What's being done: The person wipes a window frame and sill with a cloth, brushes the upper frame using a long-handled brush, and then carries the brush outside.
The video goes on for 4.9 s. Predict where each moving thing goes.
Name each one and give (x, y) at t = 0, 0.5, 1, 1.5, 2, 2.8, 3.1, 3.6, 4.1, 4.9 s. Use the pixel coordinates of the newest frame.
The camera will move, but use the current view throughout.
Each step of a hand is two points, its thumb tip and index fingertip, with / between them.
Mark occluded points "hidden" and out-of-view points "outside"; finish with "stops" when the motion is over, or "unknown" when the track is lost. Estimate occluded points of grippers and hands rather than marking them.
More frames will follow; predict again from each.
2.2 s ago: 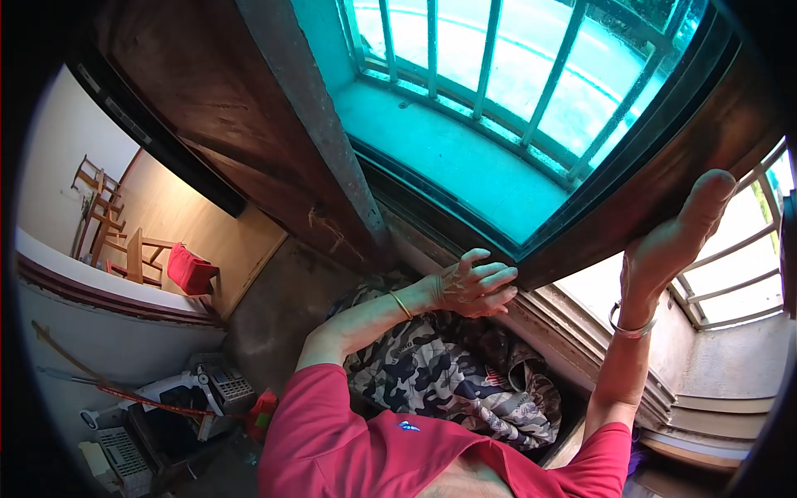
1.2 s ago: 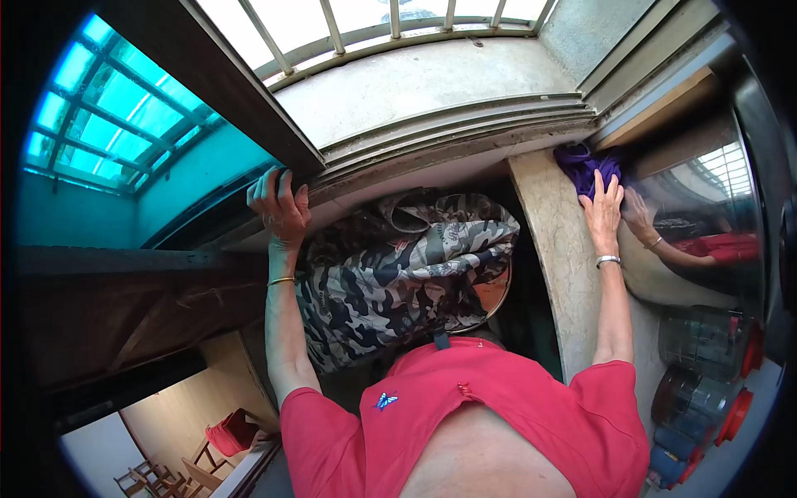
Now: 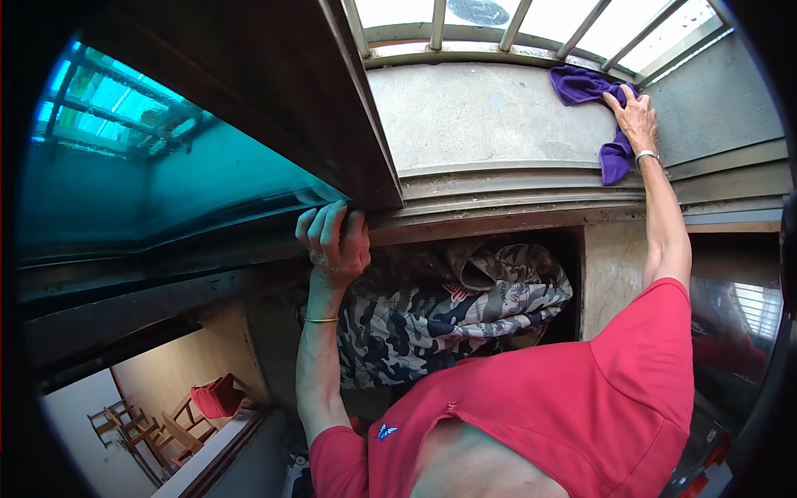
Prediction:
purple cloth: (600, 106) (445, 73) (247, 147) (224, 145) (248, 176) (570, 122) (476, 136) (455, 182) (627, 176) (488, 210)
left hand: (361, 222)/(358, 210) (359, 223)/(360, 215) (356, 227)/(356, 218) (357, 231)/(354, 222) (351, 229)/(352, 227) (351, 224)/(353, 216) (355, 223)/(355, 217) (356, 216)/(356, 210) (384, 297)/(382, 285) (397, 313)/(383, 303)
right hand: (605, 96)/(622, 87) (365, 68)/(375, 53) (307, 157)/(285, 144) (210, 115)/(215, 104) (322, 161)/(303, 154) (583, 124)/(590, 91) (486, 119)/(471, 96) (456, 131)/(438, 107) (636, 184)/(640, 159) (489, 165)/(472, 123)

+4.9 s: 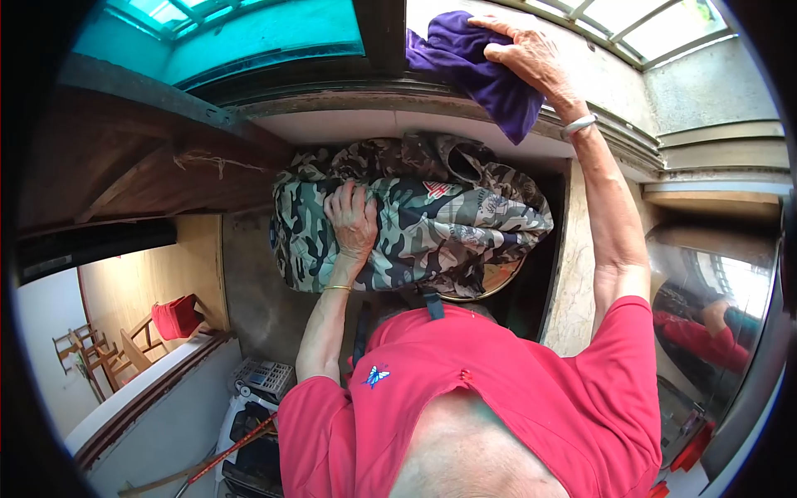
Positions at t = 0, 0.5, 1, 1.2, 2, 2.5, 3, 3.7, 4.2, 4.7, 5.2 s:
purple cloth: (477, 71) (468, 71) (454, 72) (489, 73) (392, 112) (554, 112) (423, 87) (419, 179) (444, 128) (435, 126) (436, 129)
left hand: (372, 201)/(361, 187) (373, 199)/(364, 187) (373, 198)/(364, 186) (372, 199)/(363, 187) (375, 196)/(366, 182) (374, 196)/(365, 184) (375, 196)/(366, 185) (395, 183)/(394, 171) (373, 188)/(370, 169) (374, 188)/(374, 172) (378, 191)/(375, 175)
right hand: (484, 50)/(475, 20) (428, 42)/(418, 39) (447, 68)/(439, 60) (480, 49)/(469, 44) (373, 170)/(360, 157) (575, 105)/(583, 96) (409, 76)/(419, 75) (430, 157)/(422, 143) (438, 88)/(457, 76) (429, 80)/(421, 76) (422, 73)/(424, 66)

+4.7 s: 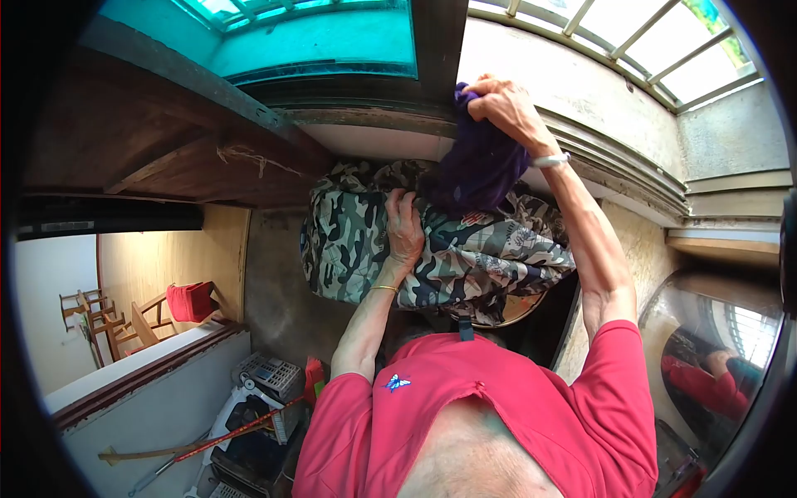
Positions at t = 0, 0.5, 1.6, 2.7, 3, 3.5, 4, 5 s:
purple cloth: (477, 156) (477, 159) (475, 165) (448, 155) (451, 197) (500, 188) (451, 189) (503, 170)
left hand: (411, 208)/(412, 192) (413, 211)/(413, 195) (412, 208)/(410, 192) (414, 208)/(412, 192) (417, 207)/(413, 192) (413, 208)/(414, 192) (414, 211)/(397, 190) (433, 214)/(429, 198)
right hand: (475, 111)/(468, 105) (469, 103)/(472, 95) (465, 105)/(464, 71) (437, 167)/(433, 144) (468, 199)/(469, 170) (536, 150)/(546, 136) (408, 186)/(406, 165) (483, 98)/(471, 83)

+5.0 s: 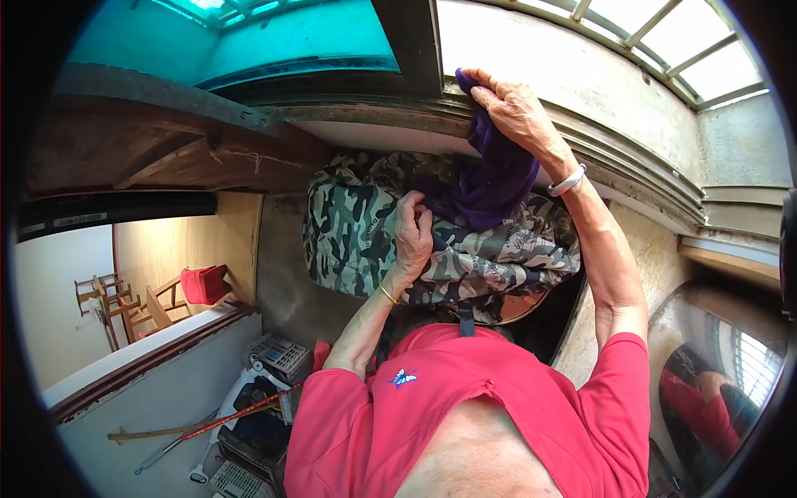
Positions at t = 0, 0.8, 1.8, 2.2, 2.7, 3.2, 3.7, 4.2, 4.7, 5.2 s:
purple cloth: (494, 168) (482, 165) (485, 186) (495, 184) (415, 196) (469, 194) (436, 172) (470, 168) (413, 208) (471, 163)
left hand: (425, 211)/(421, 195) (422, 211)/(419, 196) (423, 210)/(420, 195) (423, 210)/(421, 195) (425, 210)/(419, 193) (422, 210)/(421, 194) (420, 210)/(417, 193) (422, 210)/(420, 195) (416, 228)/(387, 201) (490, 165)/(485, 112)
right hand: (472, 90)/(460, 73) (491, 82)/(487, 83) (530, 132)/(523, 123) (524, 135)/(545, 105) (432, 179)/(422, 157) (484, 124)/(476, 115) (447, 127)/(461, 92) (457, 92)/(470, 97) (398, 177)/(403, 170) (623, 139)/(626, 131)

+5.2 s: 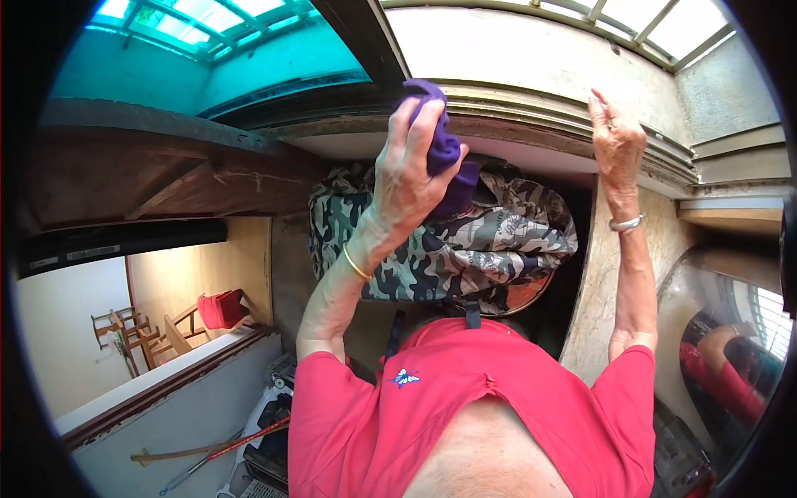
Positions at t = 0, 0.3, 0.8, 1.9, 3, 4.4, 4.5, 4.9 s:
purple cloth: (438, 149) (450, 124) (441, 155) (423, 140) (393, 199) (411, 243) stops
left hand: (459, 150)/(441, 101) (469, 99)/(454, 84) (424, 132)/(430, 114) (412, 135)/(410, 104) (409, 218)/(410, 206) (331, 425)/(330, 422) (328, 429)/(328, 426) (290, 459)/(293, 458)
right hand: (591, 106)/(593, 99) (608, 106)/(616, 93) (612, 100)/(628, 82) (609, 102)/(624, 87) (613, 100)/(626, 83) (427, 262)/(427, 239) (407, 284)/(405, 264) (306, 377)/(295, 365)

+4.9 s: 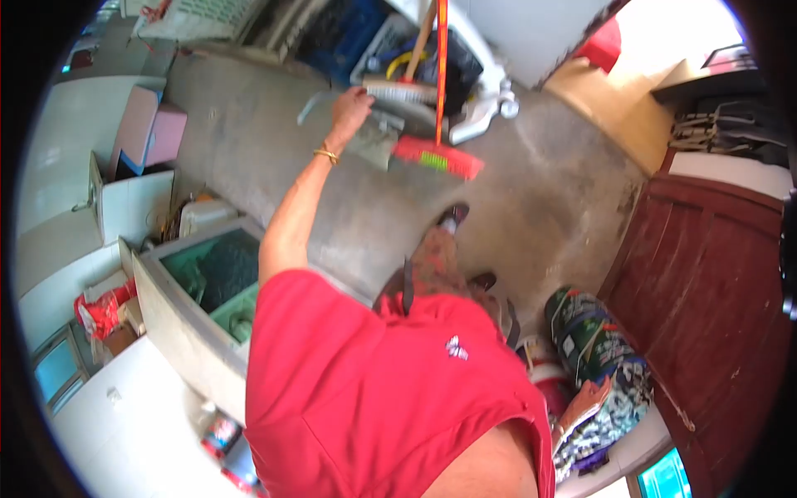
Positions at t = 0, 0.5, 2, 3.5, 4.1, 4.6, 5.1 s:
red broom with red and green bristles: (442, 68) (442, 54) (376, 96) (503, 426) hidden hidden hidden
long wooden-handled scrub brush: (423, 31) (423, 31) (423, 31) (483, 396) (485, 495) outside outside
left hand: (371, 95)/(369, 94) outside (343, 17)/(337, 30) (498, 467)/(509, 468) outside outside outside
right hand: (591, 386)/(606, 376) (546, 377)/(556, 374) (538, 361)/(548, 353) outside outside outside/(389, 497) outside

